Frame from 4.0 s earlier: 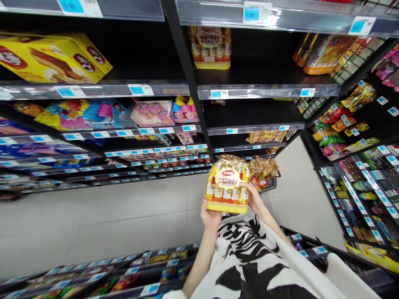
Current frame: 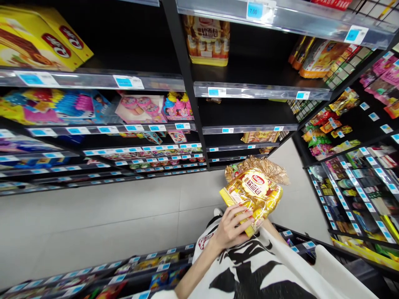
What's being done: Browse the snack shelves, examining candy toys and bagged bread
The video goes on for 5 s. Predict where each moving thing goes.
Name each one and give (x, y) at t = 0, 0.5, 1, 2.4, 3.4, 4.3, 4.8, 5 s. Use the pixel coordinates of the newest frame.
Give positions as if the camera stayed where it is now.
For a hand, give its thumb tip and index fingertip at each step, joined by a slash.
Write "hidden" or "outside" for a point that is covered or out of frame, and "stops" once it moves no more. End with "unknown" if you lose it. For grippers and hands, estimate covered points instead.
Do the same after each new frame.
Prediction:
yellow bag of soft bread rolls: (252, 194) (243, 185) (238, 188) (254, 101) (223, 60) (251, 58) (236, 59) (229, 58)
left hand: (251, 232)/(255, 220) (229, 205)/(223, 194) (228, 196)/(225, 187) (243, 149)/(245, 150) (214, 143)/(219, 145) (234, 75)/(239, 54) (227, 70)/(227, 62) (224, 65)/(223, 60)

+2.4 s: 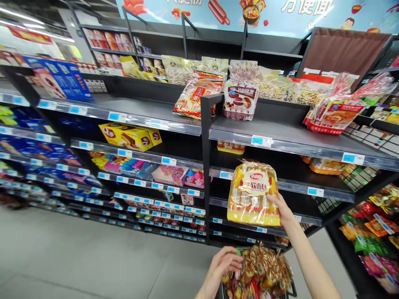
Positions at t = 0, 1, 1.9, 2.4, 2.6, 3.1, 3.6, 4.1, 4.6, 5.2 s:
yellow bag of soft bread rolls: (254, 195) (239, 158) (262, 159) (250, 156) (244, 155) (236, 153) (230, 153) (229, 152) (227, 151) (222, 146)
left hand: (232, 253)/(237, 252) (205, 231)/(212, 232) (241, 167)/(247, 155) (238, 161)/(239, 155) (236, 158)/(237, 153) (236, 158)/(236, 153) (236, 158)/(236, 155) (237, 160)/(237, 159) (236, 160)/(233, 161) (235, 159)/(233, 158)
right hand: (266, 195)/(265, 189) (242, 154)/(246, 151) (265, 157)/(271, 152) (253, 154)/(256, 149) (246, 154)/(249, 150) (243, 146)/(247, 143) (238, 146)/(240, 142) (238, 147)/(241, 144) (238, 149)/(245, 146) (262, 201)/(259, 197)

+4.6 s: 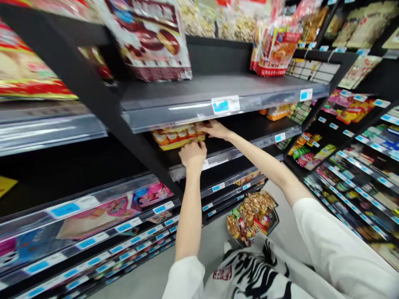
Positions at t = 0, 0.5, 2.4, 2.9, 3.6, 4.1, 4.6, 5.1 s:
yellow bag of soft bread rolls: (179, 135) (170, 130) (175, 132) stops
yellow bag of soft bread rolls: hidden hidden (246, 212) (246, 212) (254, 218) (282, 214) (297, 215) (289, 194)
right hand: (196, 126)/(202, 119) (253, 171)/(247, 168) (295, 228)/(292, 230) (300, 237)/(298, 241) (300, 230)/(297, 231) (290, 206)/(281, 208) (312, 223)/(294, 216) (303, 221)/(289, 206)

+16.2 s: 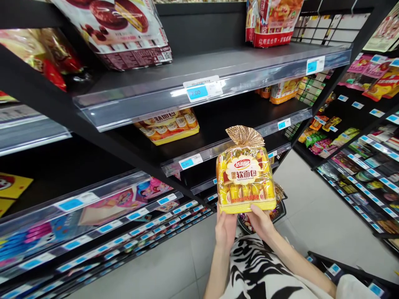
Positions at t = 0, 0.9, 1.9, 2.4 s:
yellow bag of soft bread rolls: (245, 177) (244, 178) (233, 204) (219, 213)
left hand: (222, 207)/(224, 193) (222, 208)/(222, 193) (217, 210)/(221, 192) (231, 241)/(224, 230)
right hand: (250, 205)/(251, 189) (250, 206)/(250, 191) (242, 225)/(249, 211) (233, 243)/(227, 245)

